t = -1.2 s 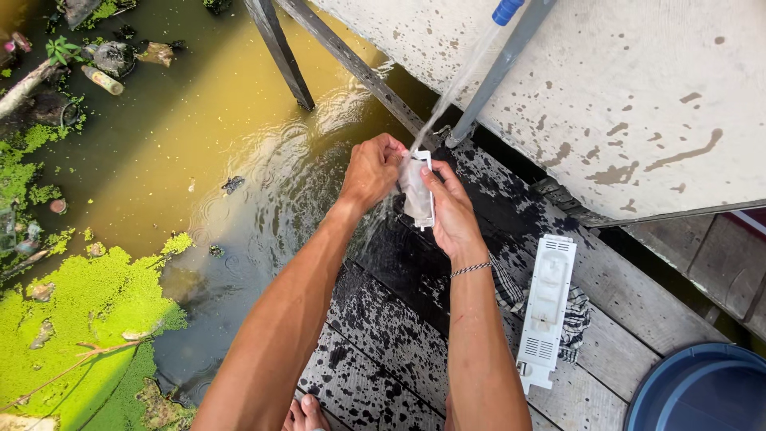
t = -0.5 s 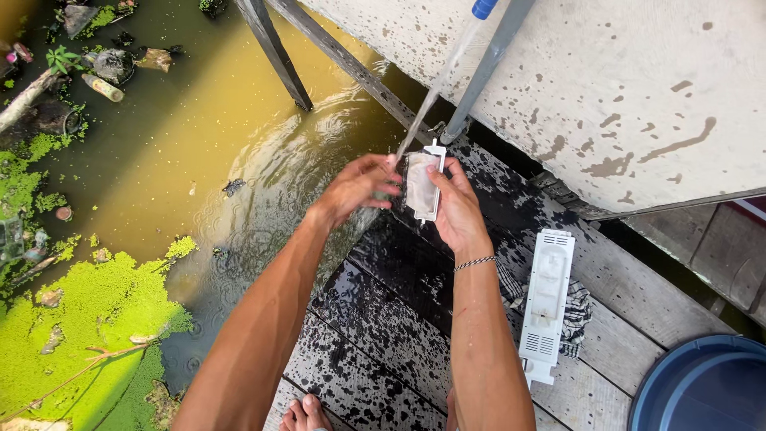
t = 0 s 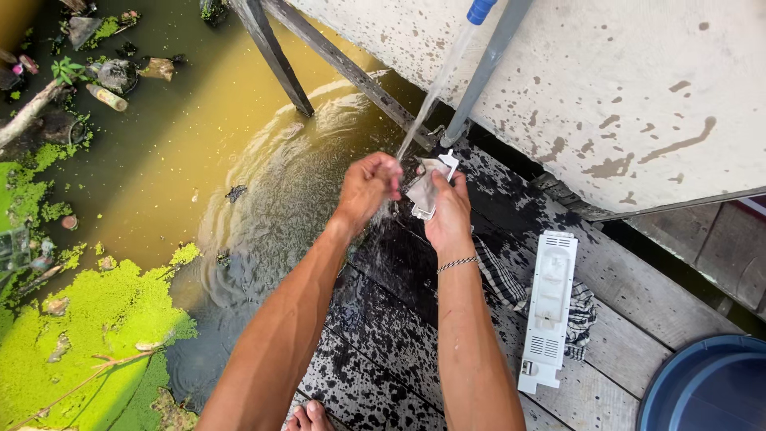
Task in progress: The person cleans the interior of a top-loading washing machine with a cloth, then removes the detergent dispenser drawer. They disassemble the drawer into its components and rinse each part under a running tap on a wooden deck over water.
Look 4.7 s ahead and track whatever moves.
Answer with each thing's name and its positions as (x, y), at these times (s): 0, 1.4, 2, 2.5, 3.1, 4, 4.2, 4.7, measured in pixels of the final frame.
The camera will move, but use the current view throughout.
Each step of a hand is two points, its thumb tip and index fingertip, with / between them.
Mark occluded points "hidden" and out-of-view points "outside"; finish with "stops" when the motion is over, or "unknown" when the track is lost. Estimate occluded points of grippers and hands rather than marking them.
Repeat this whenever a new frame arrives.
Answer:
small white mesh lint filter: (430, 184) (406, 192) (407, 194) (402, 179) (396, 185) (394, 191) (393, 199) (403, 187)
left hand: (397, 171)/(405, 174) (394, 184)/(390, 185) (400, 184)/(394, 191) (388, 166)/(383, 168) (393, 177)/(398, 175) (394, 179)/(393, 165) (388, 176)/(381, 159) (387, 191)/(393, 175)
right hand: (436, 171)/(439, 167) (410, 175)/(418, 173) (411, 180)/(413, 179) (402, 184)/(401, 167) (411, 182)/(399, 174) (411, 170)/(393, 169) (394, 178)/(379, 177) (391, 203)/(388, 185)

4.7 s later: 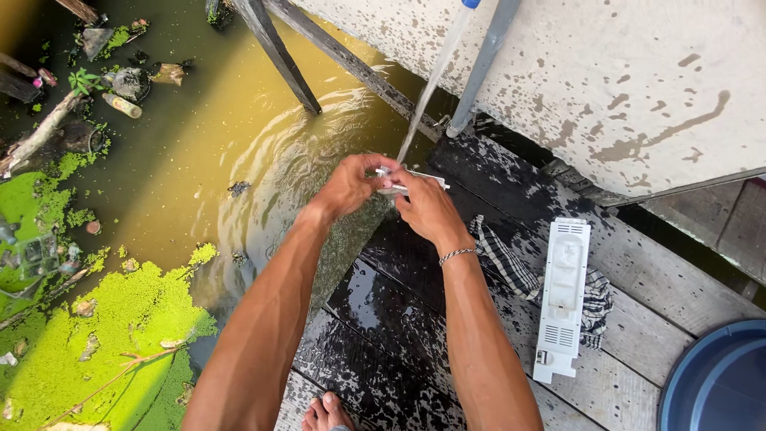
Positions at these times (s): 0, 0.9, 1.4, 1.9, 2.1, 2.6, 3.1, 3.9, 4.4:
small white mesh lint filter: (408, 181) (417, 170) (417, 170) (409, 171) (401, 176) (406, 168) (402, 172) (418, 162) (410, 155)
left hand: (392, 185)/(399, 169) (393, 168)/(398, 148) (396, 180)/(398, 155) (395, 175)/(391, 174) (396, 168)/(384, 178) (399, 178)/(402, 164) (397, 166)/(388, 178) (401, 184)/(402, 169) (391, 170)/(399, 160)
right hand: (397, 197)/(393, 179) (417, 181)/(417, 173) (432, 175)/(432, 168) (415, 170)/(418, 153) (404, 173)/(409, 154) (408, 170)/(418, 146) (405, 174)/(409, 150) (422, 169)/(432, 144) (415, 178)/(429, 151)

